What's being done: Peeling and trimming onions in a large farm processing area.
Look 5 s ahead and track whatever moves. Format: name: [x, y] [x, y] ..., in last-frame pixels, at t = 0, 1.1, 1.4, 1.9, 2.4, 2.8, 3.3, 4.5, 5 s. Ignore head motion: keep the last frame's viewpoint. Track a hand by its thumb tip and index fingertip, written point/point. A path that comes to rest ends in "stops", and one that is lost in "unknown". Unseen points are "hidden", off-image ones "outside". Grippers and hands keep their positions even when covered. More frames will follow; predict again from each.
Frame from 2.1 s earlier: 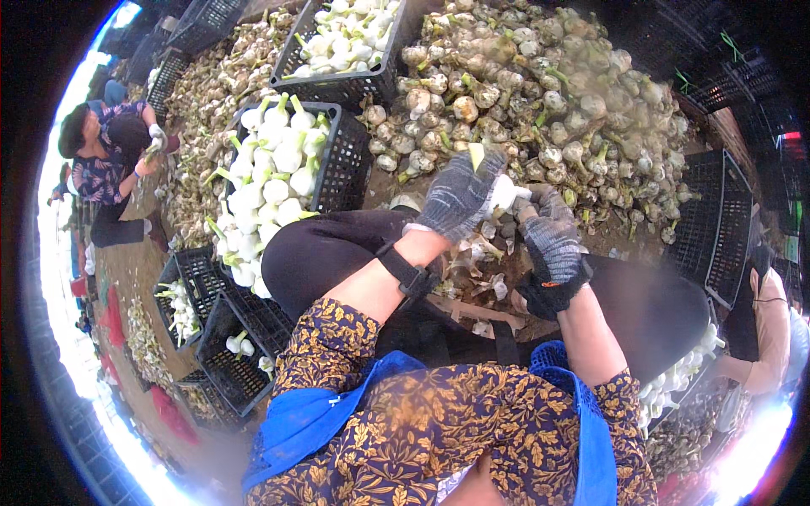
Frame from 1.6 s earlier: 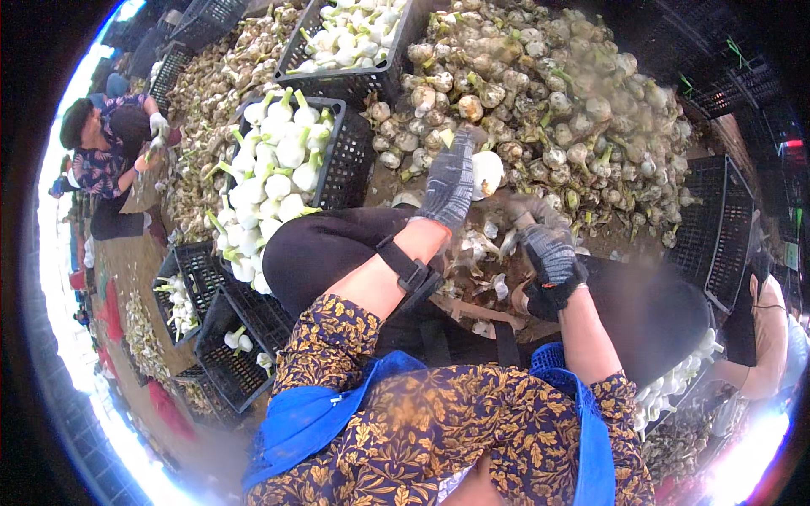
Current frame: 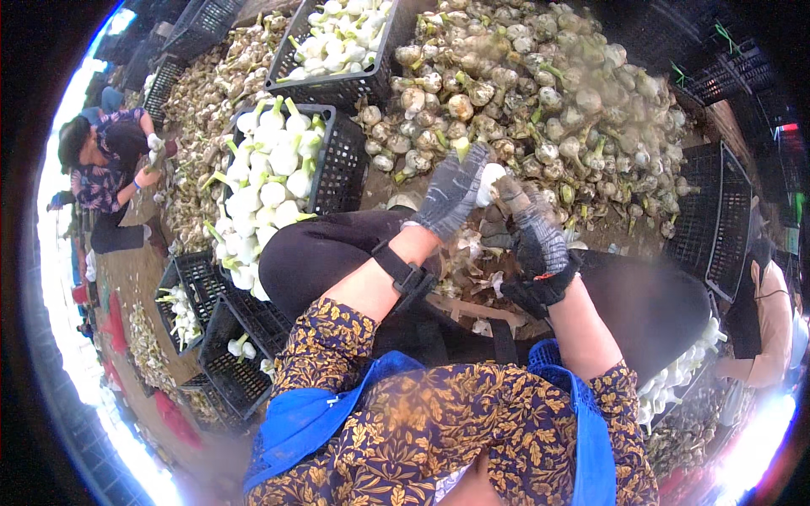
white bulb with green stem: [487, 182] [465, 166] [467, 172] [479, 176] [477, 174] [470, 175] [450, 155] hidden hidden
left hand: [484, 167]/[484, 155] [425, 129]/[450, 137] [443, 133]/[461, 136] [467, 145]/[473, 148] [450, 135]/[469, 146] [446, 137]/[472, 149] [433, 129]/[448, 125] [528, 157]/[531, 153] [515, 166]/[525, 165]
right hand: [505, 186]/[496, 191] [500, 218]/[502, 201] [506, 194]/[500, 187] [505, 170]/[495, 169] [494, 195]/[494, 179] [494, 210]/[485, 192] [499, 204]/[512, 185] [715, 203]/[714, 196] [621, 139]/[621, 131]

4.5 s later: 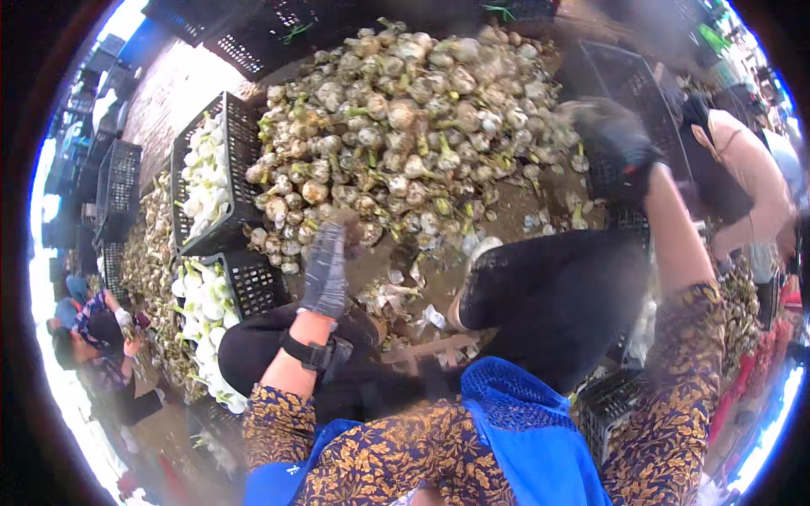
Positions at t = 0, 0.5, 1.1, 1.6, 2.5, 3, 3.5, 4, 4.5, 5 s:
white bulb with green stem: hidden hidden [341, 212] [340, 221] [350, 238] [355, 231] [359, 231] [336, 237] [324, 232] [338, 250]
left hand: [338, 226]/[349, 215] [340, 237]/[353, 226] [308, 217]/[332, 183] [311, 224]/[307, 197] [329, 229]/[338, 221] [356, 239]/[337, 215] [346, 232]/[348, 212] [305, 217]/[336, 211] [291, 220]/[308, 212] [340, 239]/[322, 213]
right hand: [580, 114]/[581, 105] [461, 122]/[460, 114] [339, 226]/[368, 212] [341, 225]/[362, 228] [366, 241]/[376, 233] [378, 225]/[383, 216] [367, 230]/[368, 225] [362, 228]/[353, 225] [402, 272]/[394, 245] [339, 255]/[351, 248]

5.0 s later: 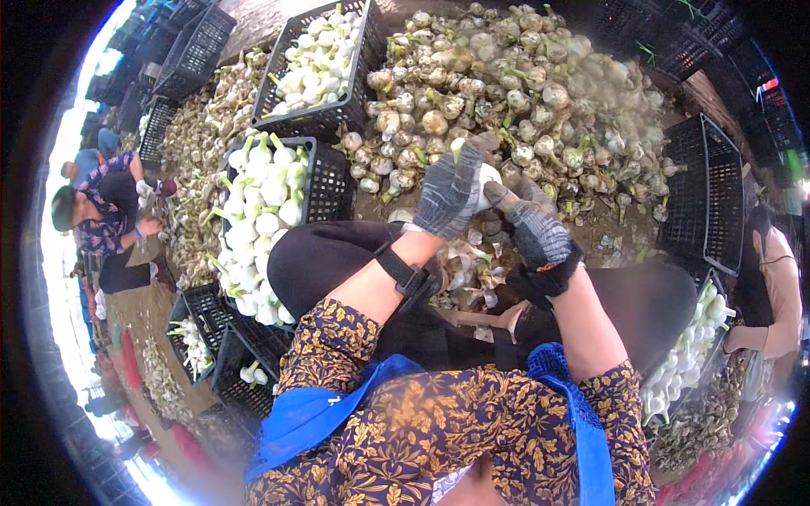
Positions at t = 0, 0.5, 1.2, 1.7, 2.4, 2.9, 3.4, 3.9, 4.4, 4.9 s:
white bulb with green stem: [483, 183] [490, 197] [453, 164] [470, 178] [571, 233] [700, 388] hidden hidden hidden hidden
white bulb with green stem: hidden hidden hidden hidden hidden hidden hidden hidden [527, 170] [502, 187]
left hand: [487, 174]/[485, 141] [502, 184]/[488, 150] [427, 138]/[450, 139] [444, 136]/[470, 142] [488, 172]/[503, 161] [468, 154]/[470, 152] [518, 186]/[519, 178] [519, 189]/[523, 181] [513, 173]/[511, 144] [492, 168]/[491, 138]
right hand: [492, 188]/[494, 188] [517, 193]/[524, 184] [576, 179]/[568, 173] [499, 196]/[503, 184] [609, 228]/[585, 203] [709, 384]/[705, 378] [688, 198]/[687, 195] [636, 149]/[655, 139] [534, 165]/[516, 159] [521, 172]/[513, 175]

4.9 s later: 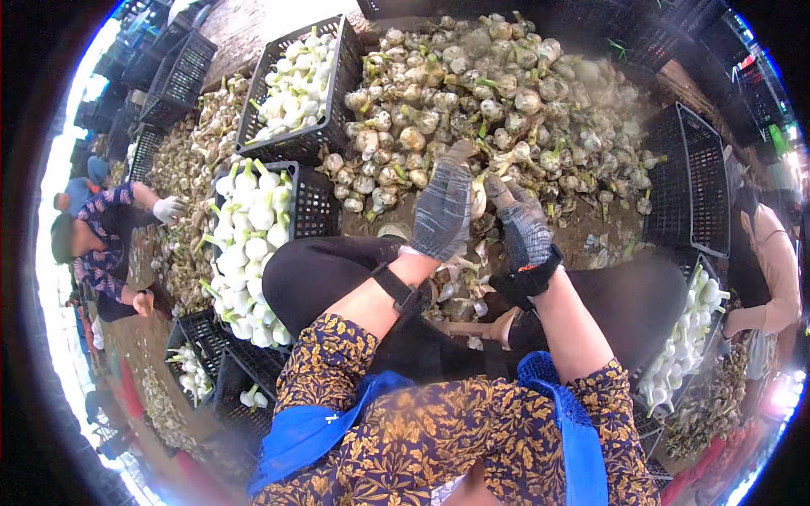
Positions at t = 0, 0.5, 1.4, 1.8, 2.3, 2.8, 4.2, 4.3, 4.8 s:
white bulb with green stem: [477, 196] [482, 199] [479, 196] [474, 191] [448, 178] [466, 198] [441, 184] [442, 184] [506, 228]
left hand: [466, 179]/[464, 149] [469, 182]/[472, 160] [460, 166]/[477, 171] [470, 180]/[464, 167] [433, 161]/[447, 167] [459, 191]/[461, 171] [425, 152]/[435, 153] [424, 152]/[434, 151] [476, 185]/[482, 159]
right hand: [494, 180]/[488, 183] [495, 195]/[498, 191] [508, 187]/[495, 186] [492, 198]/[495, 189] [566, 191]/[540, 179] [481, 194]/[478, 201] [501, 233]/[508, 227] [490, 240]/[498, 233] [528, 197]/[503, 187]

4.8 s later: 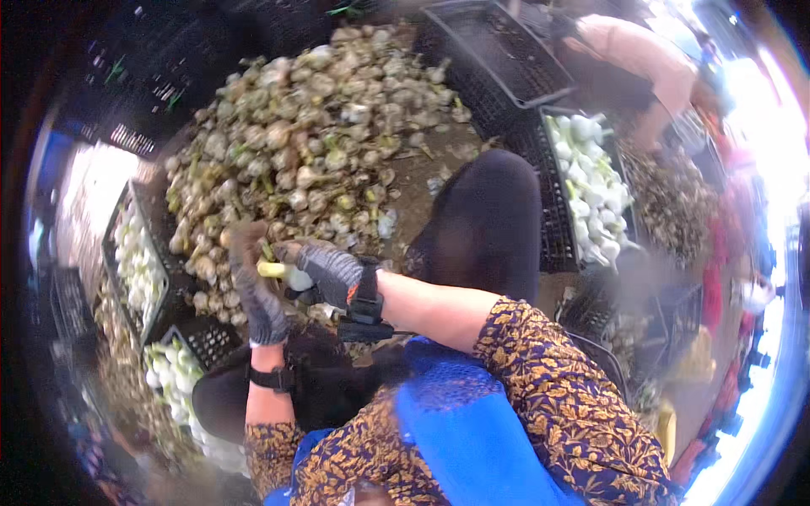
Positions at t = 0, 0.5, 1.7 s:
white bulb with green stem: [295, 275] [628, 179] hidden
left hand: [254, 261]/[252, 232] [238, 256]/[245, 243] [280, 238]/[274, 221]
right hand: [285, 240]/[271, 245] [638, 163]/[628, 163] [325, 147]/[330, 154]

